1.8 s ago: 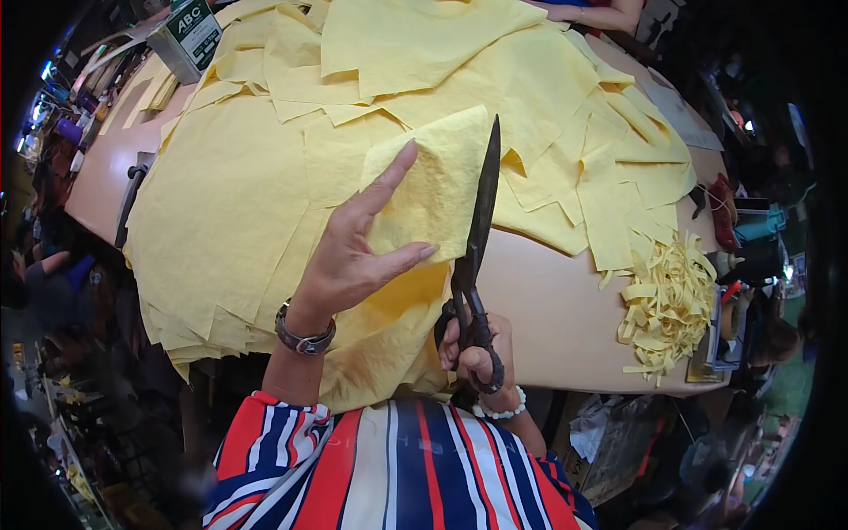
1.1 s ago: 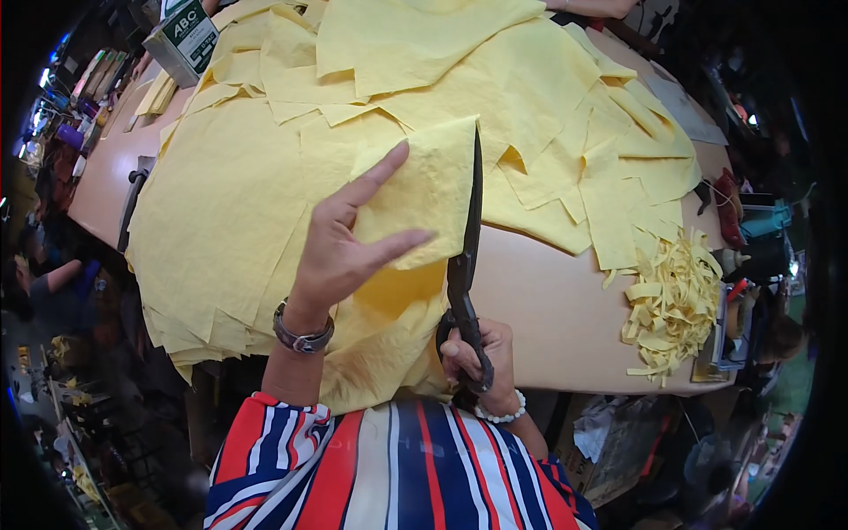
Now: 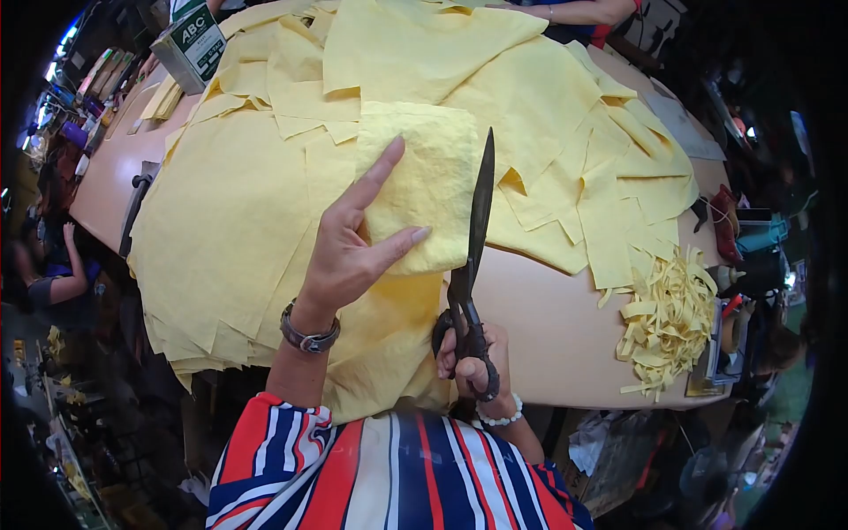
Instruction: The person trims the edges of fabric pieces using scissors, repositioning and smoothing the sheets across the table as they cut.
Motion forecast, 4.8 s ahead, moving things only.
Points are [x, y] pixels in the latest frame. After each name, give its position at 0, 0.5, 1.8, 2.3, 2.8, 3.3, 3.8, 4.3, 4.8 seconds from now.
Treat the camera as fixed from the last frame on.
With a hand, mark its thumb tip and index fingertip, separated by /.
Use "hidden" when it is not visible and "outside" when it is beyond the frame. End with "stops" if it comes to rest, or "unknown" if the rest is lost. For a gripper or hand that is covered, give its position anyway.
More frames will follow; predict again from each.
large black scissors: [465, 278] [459, 278] [533, 284] stops
yellow fabric sheet: [401, 272] [395, 271] [353, 307] [354, 318] [378, 328] [416, 329] [446, 258] outside [268, 252]
long yellow fabric strip: hidden hidden [420, 254] [414, 263] [689, 270] hidden hidden hidden hidden
left hand: [423, 233]/[397, 147] [415, 233]/[391, 147] [281, 222]/[290, 165] [285, 230]/[303, 173] [306, 228]/[313, 170] [447, 292]/[463, 188] [360, 198]/[370, 187] unknown
right hand: [447, 366]/[443, 348] [432, 355]/[442, 356] [536, 336]/[548, 325] [428, 321]/[418, 296] [711, 269]/[713, 264] [497, 189]/[484, 122] unknown

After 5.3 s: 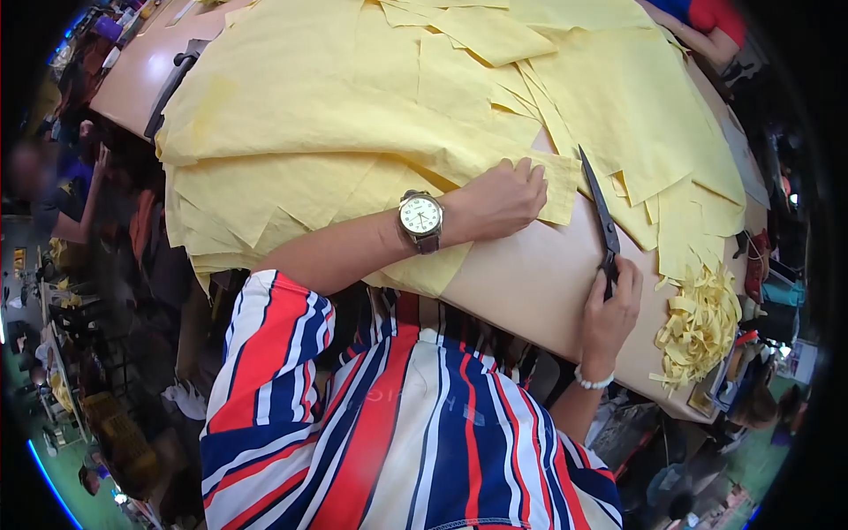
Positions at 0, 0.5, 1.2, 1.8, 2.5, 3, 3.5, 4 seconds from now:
large black scissors: [610, 236] [608, 280] [552, 321] [540, 314] [542, 311] [536, 323] [541, 317] [538, 324]
yellow fabric sheet: [351, 132] [363, 131] [395, 149] [391, 141] [391, 144] [397, 143] [404, 140] [407, 143]
left hand: [521, 205]/[523, 187] [528, 202]/[527, 190] [543, 228]/[562, 216] [539, 238]/[546, 233] stops
right hand: [610, 276]/[624, 257] [593, 342]/[602, 335] [539, 364]/[534, 376] [524, 355]/[519, 364] [527, 349]/[518, 361] [513, 358]/[509, 370] [532, 353]/[520, 370] [523, 358]/[516, 371]

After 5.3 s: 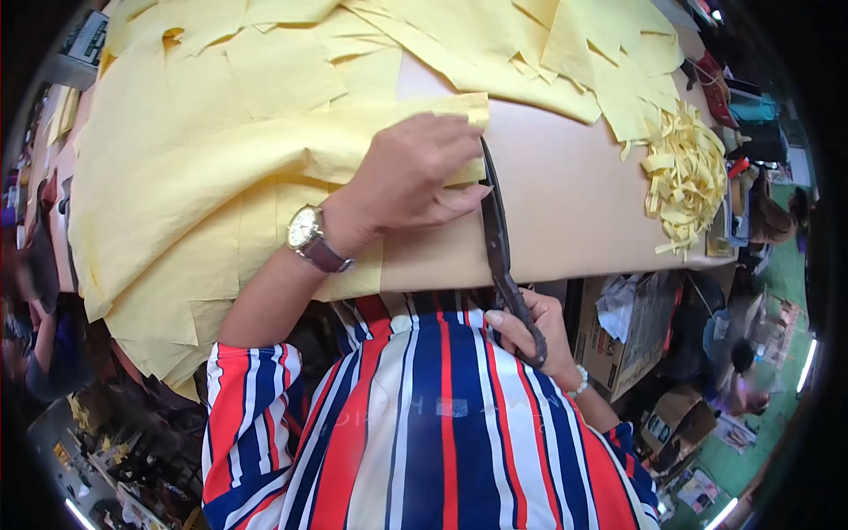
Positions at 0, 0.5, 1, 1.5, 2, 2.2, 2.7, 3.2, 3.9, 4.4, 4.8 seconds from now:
large black scissors: [498, 254] [527, 240] [534, 231] [525, 251] [526, 241] [575, 202] [576, 138] stops
yellow fabric sheet: [258, 159] [288, 149] [323, 161] [308, 191] [324, 193] [303, 199] [209, 214] [189, 210] [256, 176] stops
thin yellow fabric sliver: hidden hidden hidden hidden hidden hidden [501, 154] [441, 153] [504, 104] [656, 123] hidden
left hand: [471, 179]/[466, 158] [476, 106]/[496, 91] [504, 134]/[521, 107] [492, 155]/[518, 120] [500, 177]/[524, 148] [468, 192]/[486, 191] [394, 235]/[418, 216] [102, 294]/[83, 295] [122, 234]/[123, 260] [116, 215]/[116, 249] [115, 220]/[120, 249]
right hand: [488, 314]/[496, 325] [510, 320]/[532, 322] [510, 322]/[528, 310] [499, 335]/[523, 330] [497, 317]/[526, 316] [549, 266]/[569, 272] [524, 160]/[512, 141] [455, 153]/[463, 146] [518, 117]/[515, 114] [670, 127]/[668, 125] [580, 82]/[576, 66]

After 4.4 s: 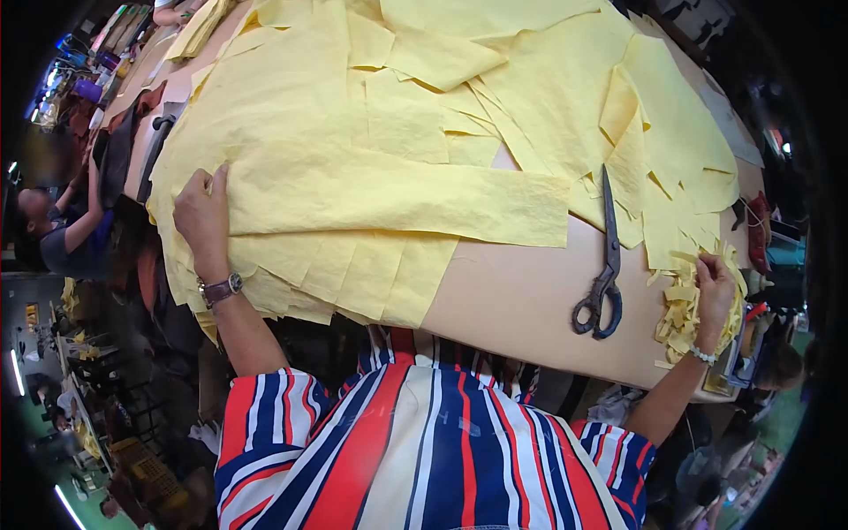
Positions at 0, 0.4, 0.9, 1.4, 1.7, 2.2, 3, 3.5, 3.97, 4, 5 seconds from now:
yellow fabric sheet: [351, 196] [355, 198] [296, 200] [183, 270] [369, 152] [348, 174] [321, 178] [262, 227] [91, 331] [90, 309] [440, 136]
right hand: [699, 263]/[698, 260] [631, 211]/[631, 196] [366, 197]/[385, 172] [322, 272]/[327, 249] [544, 237]/[554, 227] [557, 266]/[571, 246] [416, 76]/[418, 67] [274, 168]/[272, 156] [136, 391]/[78, 407] [142, 357]/[84, 373] [551, 247]/[550, 225]

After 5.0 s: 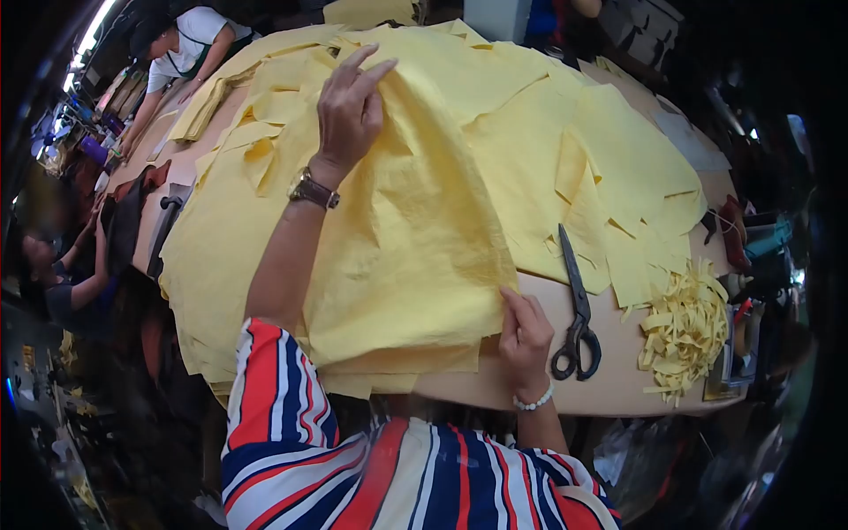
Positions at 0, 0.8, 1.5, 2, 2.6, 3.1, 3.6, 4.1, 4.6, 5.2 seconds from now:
large black scissors: [579, 305] [581, 300] [581, 325] [573, 389] [548, 409] [538, 400] [540, 406] [533, 394] [534, 398] [530, 393]
yellow fabric sheet: [404, 232] [410, 284] [399, 285] [408, 311] [408, 303] [409, 306] [409, 309] [407, 311] stops
left hand: [381, 90]/[396, 63] [461, 202]/[470, 171] [426, 389]/[436, 363] [506, 382]/[507, 366] [508, 360]/[515, 347] unknown
right hand: [510, 308]/[505, 290] [571, 331]/[581, 314] [571, 366]/[581, 358] [569, 444]/[579, 439] [548, 463]/[562, 459] [532, 453]/[547, 451] [532, 454]/[549, 459] [529, 439]/[541, 445] [529, 444]/[544, 450] [524, 435]/[533, 442]

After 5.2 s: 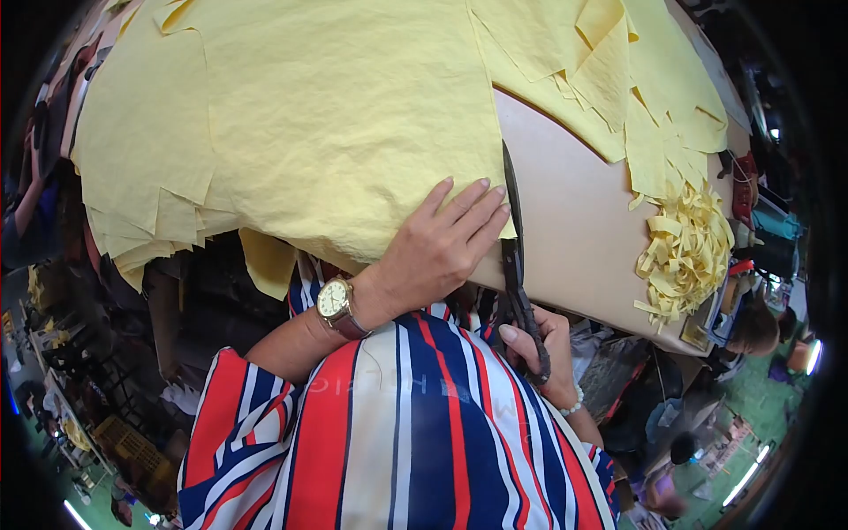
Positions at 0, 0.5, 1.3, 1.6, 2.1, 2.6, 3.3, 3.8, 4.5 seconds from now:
large black scissors: [513, 268] [512, 270] [510, 271] [507, 265] [507, 257] [508, 262] [506, 247] [508, 252] [506, 240]
yellow fabric sheet: [351, 132] [349, 138] [348, 147] [350, 145] [350, 148] [348, 149] [349, 151] [351, 152] [351, 137]
left hand: [478, 239]/[504, 208] [475, 239]/[500, 213] [474, 243]/[496, 223] [472, 251]/[494, 231] [469, 262]/[490, 243] [457, 269]/[483, 249] [449, 284]/[477, 271] [444, 284]/[472, 273] [445, 291]/[470, 274]
right hand: [499, 327]/[508, 339] [498, 334]/[510, 344] [494, 330]/[506, 343] [493, 327]/[501, 335] [493, 317]/[499, 323] [489, 319]/[498, 329] [491, 301]/[497, 314] [493, 310]/[503, 324] [492, 295]/[497, 309]

